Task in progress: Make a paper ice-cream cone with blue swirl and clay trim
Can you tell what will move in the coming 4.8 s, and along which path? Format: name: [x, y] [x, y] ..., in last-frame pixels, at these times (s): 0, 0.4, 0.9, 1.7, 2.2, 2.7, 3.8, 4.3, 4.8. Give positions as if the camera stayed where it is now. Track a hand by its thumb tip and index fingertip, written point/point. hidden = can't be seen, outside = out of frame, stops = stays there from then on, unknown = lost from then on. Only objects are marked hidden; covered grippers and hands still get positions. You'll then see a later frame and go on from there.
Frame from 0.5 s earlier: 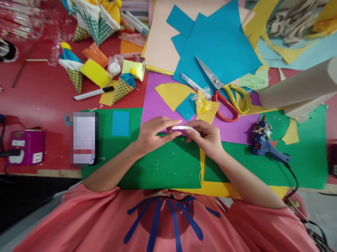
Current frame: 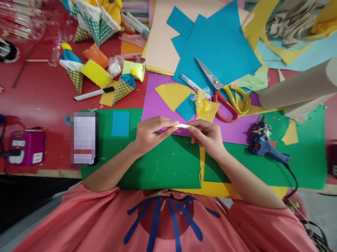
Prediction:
white clay strip: [183, 126] [192, 118] [196, 118] [195, 121] [190, 126] [188, 128] [182, 133] [183, 136] [181, 132]
yellow paper cone with blue swirl: [124, 87] [127, 85] [143, 85] [178, 125] [178, 126] [178, 127] [176, 127] [179, 129] [176, 127]
left hand: [178, 129]/[181, 124] [146, 96]/[131, 73] [147, 99]/[133, 77] [184, 129]/[178, 116] [189, 133]/[180, 122] [180, 129]/[181, 121] [174, 115]/[179, 123] [173, 117]/[186, 126] [168, 107]/[183, 125]
right hand: [187, 127]/[184, 128] [196, 121]/[194, 121] [203, 117]/[197, 118] [200, 123]/[198, 122] [194, 128]/[192, 126] [189, 132]/[189, 129] [185, 137]/[186, 133] [182, 140]/[195, 135] [185, 135]/[190, 131]

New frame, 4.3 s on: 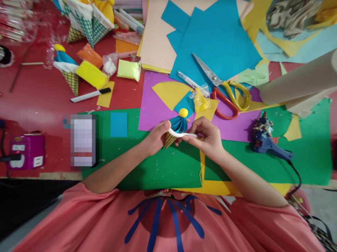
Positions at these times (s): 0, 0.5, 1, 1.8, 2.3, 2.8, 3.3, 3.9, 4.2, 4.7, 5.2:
white clay strip: [181, 135] [179, 132] [179, 132] [179, 128] [180, 131] [178, 130] [177, 137] [177, 144] [172, 141] [174, 131] [175, 126]
yellow paper cone with blue swirl: [176, 128] [174, 127] [175, 127] [174, 124] [176, 125] [174, 125] [174, 129] [180, 132] [181, 133] [183, 124] [159, 107]
left hand: [170, 116]/[185, 125] [165, 106]/[181, 124] [161, 106]/[184, 126] [168, 115]/[178, 120] [170, 113]/[182, 122] [167, 110]/[182, 118] [165, 112]/[186, 124] [170, 136]/[177, 113] [169, 133]/[182, 113] [179, 136]/[182, 116] [173, 118]/[162, 104]
right hand: [180, 139]/[194, 134] [183, 134]/[189, 130] [183, 133]/[189, 130] [186, 133]/[186, 128] [184, 134]/[191, 130] [186, 133]/[189, 129] [184, 137]/[187, 131] [192, 125]/[188, 121] [191, 127]/[188, 121] [193, 122]/[188, 114] [196, 121]/[195, 113]

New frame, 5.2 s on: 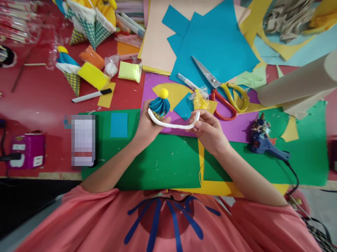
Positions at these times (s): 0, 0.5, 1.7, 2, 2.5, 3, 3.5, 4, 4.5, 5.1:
white clay strip: [175, 126] [189, 130] [178, 130] stops
yellow paper cone with blue swirl: [159, 108] [148, 98] stops
left hand: [173, 118]/[162, 105] [166, 123]/[164, 97] [180, 133]/[179, 128] [181, 135]/[178, 128] [180, 133]/[179, 128] [179, 132]/[179, 125] [179, 132]/[178, 128] [179, 132]/[176, 130] [179, 132]/[178, 129] [179, 133]/[178, 126]
right hand: [195, 121]/[194, 114] [200, 126]/[197, 122] [183, 132]/[181, 130] [181, 135]/[179, 129] [183, 132]/[181, 129] [184, 131]/[181, 130] [183, 131]/[181, 127] [180, 134]/[180, 127] [180, 134]/[180, 127] [182, 132]/[182, 128]

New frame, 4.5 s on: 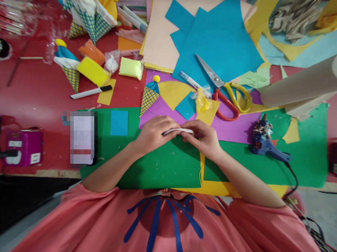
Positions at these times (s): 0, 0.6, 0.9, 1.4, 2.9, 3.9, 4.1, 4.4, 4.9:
white clay strip: [179, 130] [181, 129] [183, 130] [184, 130] [190, 128] [189, 130] [189, 130] [187, 131] [189, 128]
right hand: [182, 134]/[181, 127] [184, 131]/[184, 128] [182, 134]/[182, 128] [182, 134]/[184, 129] [186, 130]/[186, 127] [190, 127]/[189, 130] [191, 127]/[189, 131] [188, 128]/[185, 129] [186, 129]/[185, 127]

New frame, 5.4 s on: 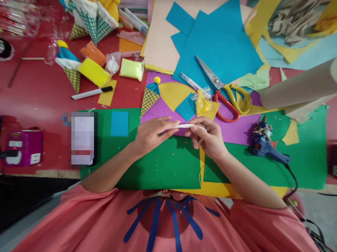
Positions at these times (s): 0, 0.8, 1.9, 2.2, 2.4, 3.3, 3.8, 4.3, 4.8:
white clay strip: [185, 126] [185, 128] [182, 130] [181, 128] [182, 130] [181, 129] [182, 130] [180, 133] [180, 135]
left hand: [177, 129]/[180, 123] [179, 132]/[181, 124] [182, 136]/[183, 125] [180, 131]/[180, 125] [181, 133]/[181, 126] [181, 134]/[182, 124] [182, 136]/[182, 126] [183, 137]/[182, 129] [181, 136]/[184, 133]
right hand: [190, 126]/[189, 125] [185, 132]/[186, 126] [184, 134]/[183, 130] [182, 135]/[184, 123] [183, 132]/[184, 130] [184, 133]/[185, 129] [184, 133]/[184, 130] [184, 135]/[183, 132] [183, 137]/[183, 133]

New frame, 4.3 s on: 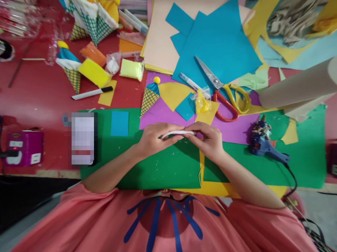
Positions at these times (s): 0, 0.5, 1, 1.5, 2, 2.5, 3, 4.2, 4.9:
white clay strip: [180, 132] [180, 134] [179, 133] [178, 131] [177, 129] [185, 136] [226, 118] [192, 130] [192, 132]
yellow paper cone with blue swirl: [151, 97] [151, 97] [151, 97] [151, 97] [151, 97] [151, 97] [151, 97] [178, 124] [176, 124]
left hand: [183, 136]/[182, 129] [181, 136]/[183, 132] [181, 134]/[182, 131] [181, 133]/[181, 131] [180, 133]/[181, 127] [183, 142]/[187, 123] [157, 105]/[149, 81] [185, 137]/[180, 113] [177, 124]/[178, 112]
right hand: [184, 134]/[183, 132] [183, 137]/[183, 132] [184, 137]/[182, 130] [185, 137]/[184, 128] [185, 136]/[186, 120] [184, 140]/[180, 132] [232, 116]/[219, 120] [188, 132]/[186, 129] [187, 135]/[189, 129]

